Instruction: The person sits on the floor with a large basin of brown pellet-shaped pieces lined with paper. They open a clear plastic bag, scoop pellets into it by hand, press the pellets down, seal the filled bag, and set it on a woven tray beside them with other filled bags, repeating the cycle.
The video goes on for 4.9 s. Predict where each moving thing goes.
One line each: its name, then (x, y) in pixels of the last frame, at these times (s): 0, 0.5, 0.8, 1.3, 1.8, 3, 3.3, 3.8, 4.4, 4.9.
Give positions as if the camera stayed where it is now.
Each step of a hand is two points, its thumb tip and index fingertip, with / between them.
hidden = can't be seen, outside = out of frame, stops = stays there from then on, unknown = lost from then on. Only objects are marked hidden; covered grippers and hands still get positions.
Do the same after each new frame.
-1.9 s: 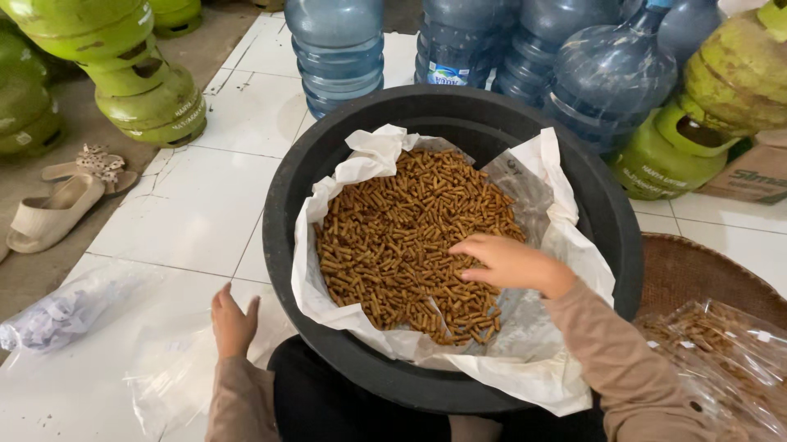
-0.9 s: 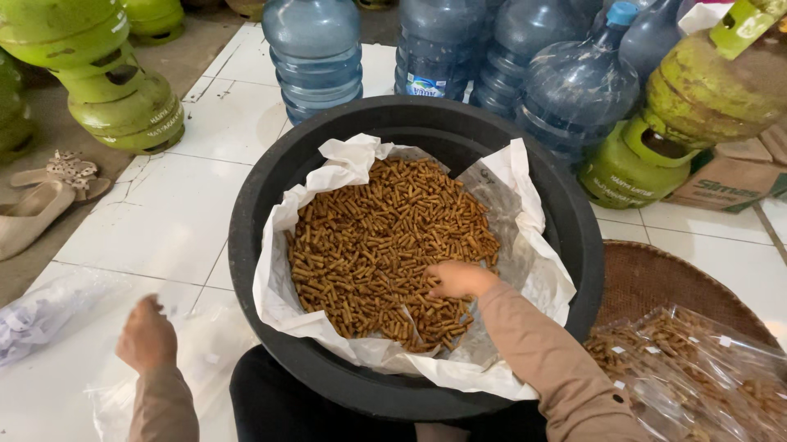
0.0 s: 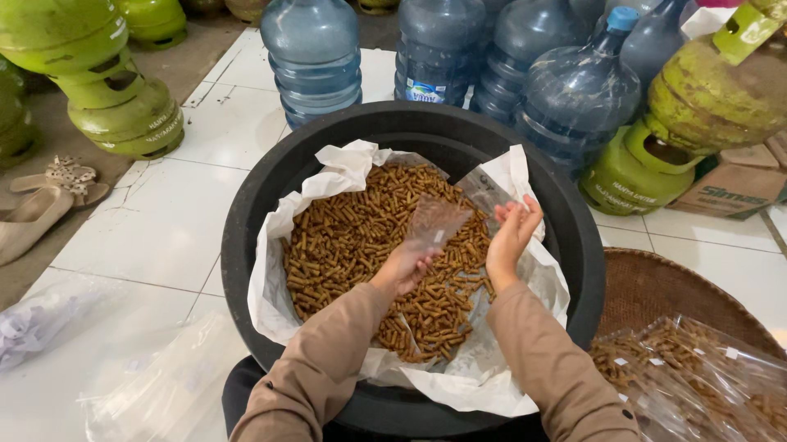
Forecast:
clear plastic bag: (435, 228) (454, 255) (455, 262) (418, 235) (399, 213) (441, 273) (366, 238) (384, 236) (382, 238) (383, 227)
left hand: (434, 247)/(435, 239) (430, 234)/(451, 238) (433, 253)/(441, 233) (376, 206)/(389, 215) (388, 217)/(370, 203) (436, 234)/(413, 218) (357, 197)/(328, 191) (339, 203)/(345, 214) (340, 210)/(350, 225) (335, 213)/(356, 221)
right hand: (522, 200)/(524, 191) (514, 205)/(515, 196) (502, 209)/(505, 198) (483, 213)/(511, 191) (408, 262)/(394, 237) (415, 248)/(417, 215) (388, 293)/(375, 266) (479, 209)/(492, 207) (414, 247)/(436, 228) (417, 261)/(428, 242)

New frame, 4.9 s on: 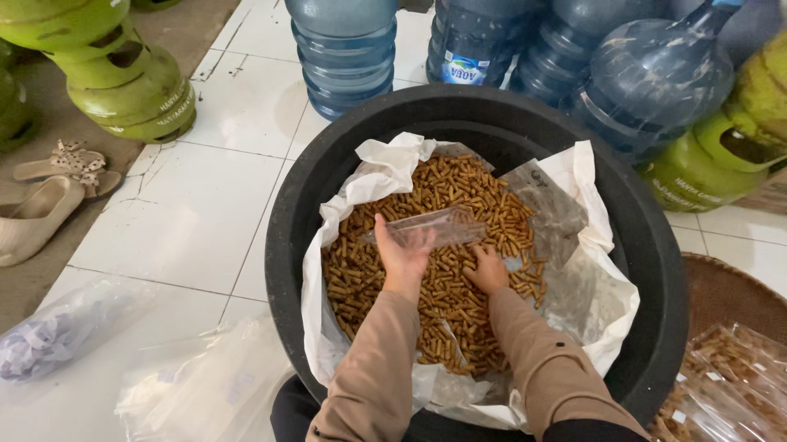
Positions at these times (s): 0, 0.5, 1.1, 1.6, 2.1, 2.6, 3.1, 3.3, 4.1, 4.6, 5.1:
clear plastic bag: (427, 230) (422, 215) (435, 215) (440, 210) (439, 213) (450, 222) (459, 225) (458, 223) (441, 213) (447, 235) (442, 232)
handful of brown pellets: (487, 254) (506, 191) (471, 181) (424, 227) (422, 233) (427, 239) (437, 241) (438, 239) hidden hidden hidden
left hand: (377, 215)/(394, 219) (360, 226)/(391, 221) (374, 228)/(410, 216) (379, 225)/(417, 213) (379, 231)/(414, 223) (386, 233)/(422, 227) (396, 232)/(430, 227) (398, 230)/(433, 226) (381, 231)/(413, 217) (393, 221)/(419, 205) (407, 216)/(422, 207)
right hand: (459, 263)/(470, 242) (506, 190)/(496, 175) (454, 188)/(453, 179) (452, 153)/(440, 159) (502, 125)/(486, 133) (486, 199)/(519, 189) (456, 240)/(469, 229) (444, 257)/(448, 241) (470, 187)/(462, 178) (495, 205)/(502, 198) (472, 325)/(469, 289)

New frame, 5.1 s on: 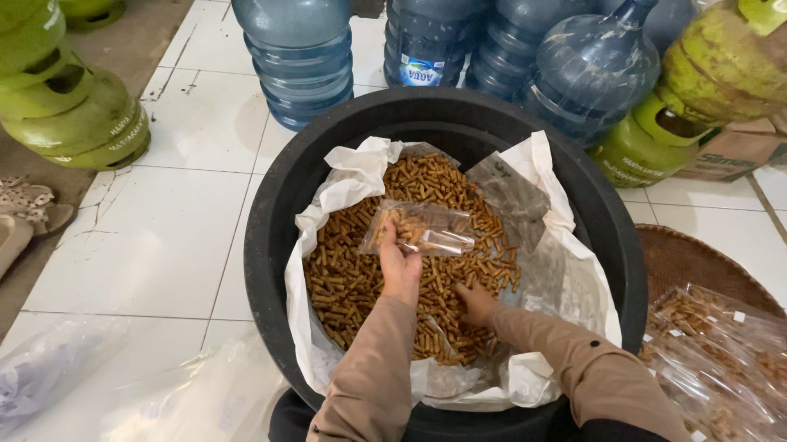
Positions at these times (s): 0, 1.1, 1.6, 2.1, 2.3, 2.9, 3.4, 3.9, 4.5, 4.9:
clear plastic bag: (418, 230) (426, 225) (451, 229) (780, 272) (762, 350) (751, 336) (755, 357) stops
left hand: (383, 218)/(395, 208) (386, 235)/(400, 220) (416, 223)/(435, 212) (454, 349)/(446, 318) (457, 328)/(447, 299) (441, 311)/(429, 287) (331, 274)/(316, 243) (263, 362)/(221, 337) (273, 376)/(241, 346) (278, 391)/(231, 355)
right hand: (456, 317)/(449, 283) (468, 207)/(463, 189) (487, 252)/(478, 227) (750, 317)/outside (750, 348)/(745, 327) (713, 347)/(709, 325) (518, 269)/(503, 237) (474, 321)/(457, 294) (526, 347)/(513, 317) (460, 203)/(454, 180)

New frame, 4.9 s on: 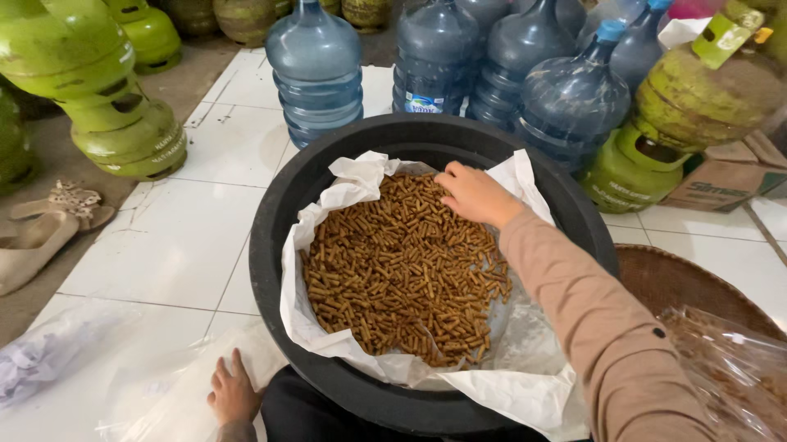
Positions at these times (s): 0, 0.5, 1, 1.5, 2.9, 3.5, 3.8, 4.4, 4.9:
clear plastic bag: hidden (217, 385) (436, 201) (466, 280) (387, 212) (408, 212) (438, 221) (462, 229) (438, 275)
left hand: (270, 381)/(231, 339) (172, 349)/(177, 342) (401, 179)/(406, 183) (472, 248)/(486, 256) (391, 213)/(388, 215) (418, 236)/(412, 200) (450, 259)/(451, 220) (466, 269)/(463, 227) (421, 223)/(415, 215)
right hand: (442, 203)/(437, 183) (445, 313)/(433, 292) (503, 208)/(508, 200) (554, 209)/(541, 200) (419, 272)/(412, 241) (438, 253)/(436, 227) (451, 235)/(449, 217) (457, 224)/(463, 209) (420, 265)/(419, 223)

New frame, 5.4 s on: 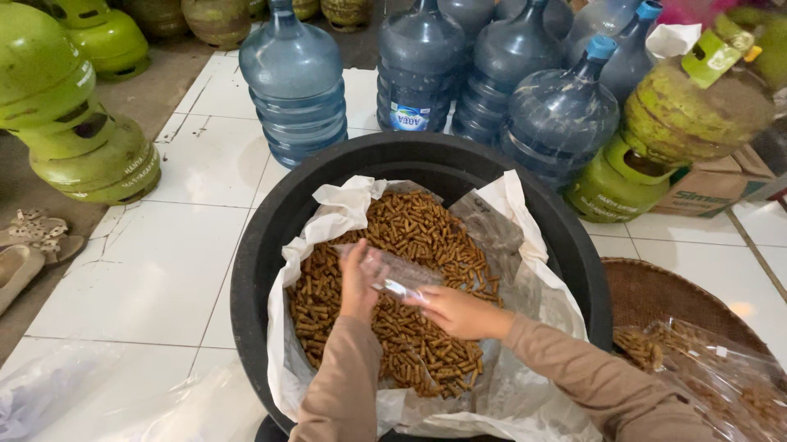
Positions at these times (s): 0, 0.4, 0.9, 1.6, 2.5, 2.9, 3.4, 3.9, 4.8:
clear plastic bag: (391, 273) (403, 272) (380, 257) (382, 252) (384, 247) (379, 244) (377, 243) (386, 246) (402, 256)
handful of brown pellets: hidden hidden hidden (437, 207) (382, 267) (372, 269) (370, 269) hidden hidden
handful of brown pellets: hidden hidden hidden hidden hidden hidden (440, 217) (416, 209) hidden
left hand: (365, 241)/(351, 242) (361, 262)/(366, 266) (339, 265)/(348, 266) (340, 265)/(354, 263) (342, 264)/(363, 254) (337, 268)/(359, 256) (335, 266)/(357, 252) (342, 266)/(367, 250) (382, 247)/(394, 238)
right hand: (423, 316)/(401, 301) (435, 222)/(437, 215) (378, 233)/(392, 210) (437, 197)/(430, 188) (451, 201)/(433, 205) (384, 290)/(392, 264) (443, 199)/(443, 200) (439, 186)/(428, 192) (442, 283)/(431, 271)

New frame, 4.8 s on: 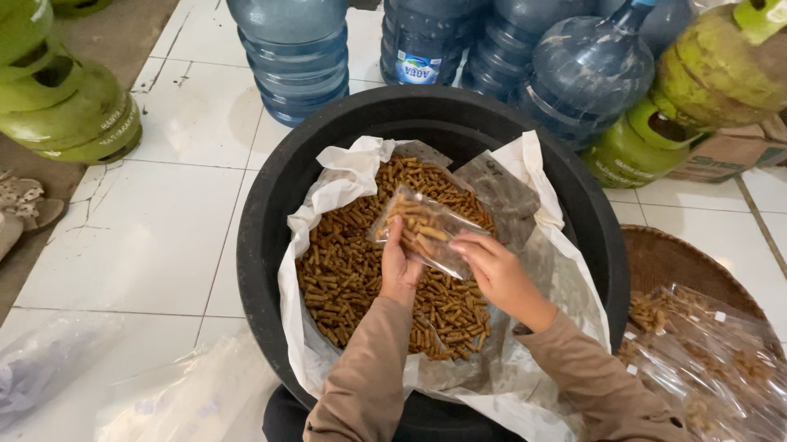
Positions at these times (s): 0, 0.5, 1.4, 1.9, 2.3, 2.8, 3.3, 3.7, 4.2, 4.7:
clear plastic bag: (428, 232) (488, 258) (734, 338) (743, 348) (743, 348) hidden hidden hidden hidden hidden
clear plastic bag: hidden hidden hidden hidden (206, 382) (334, 209) (493, 273) (540, 299) (538, 292) (520, 274)
left hand: (395, 216)/(407, 206) (466, 257)/(483, 258) (327, 296)/(314, 279) (278, 406)/(219, 354) (236, 383)/(178, 365) (316, 231)/(235, 210) (498, 265)/(473, 251) (540, 324)/(523, 264) (546, 364)/(547, 305) (534, 318)/(555, 285)
right hand: (464, 257)/(453, 245) (493, 307)/(489, 262) (660, 339)/(644, 314) (545, 244)/(544, 217) (417, 297)/(401, 274) (452, 259)/(448, 238) (547, 210)/(523, 210) (546, 218)/(522, 223) (555, 220)/(523, 227) (556, 224)/(523, 223)

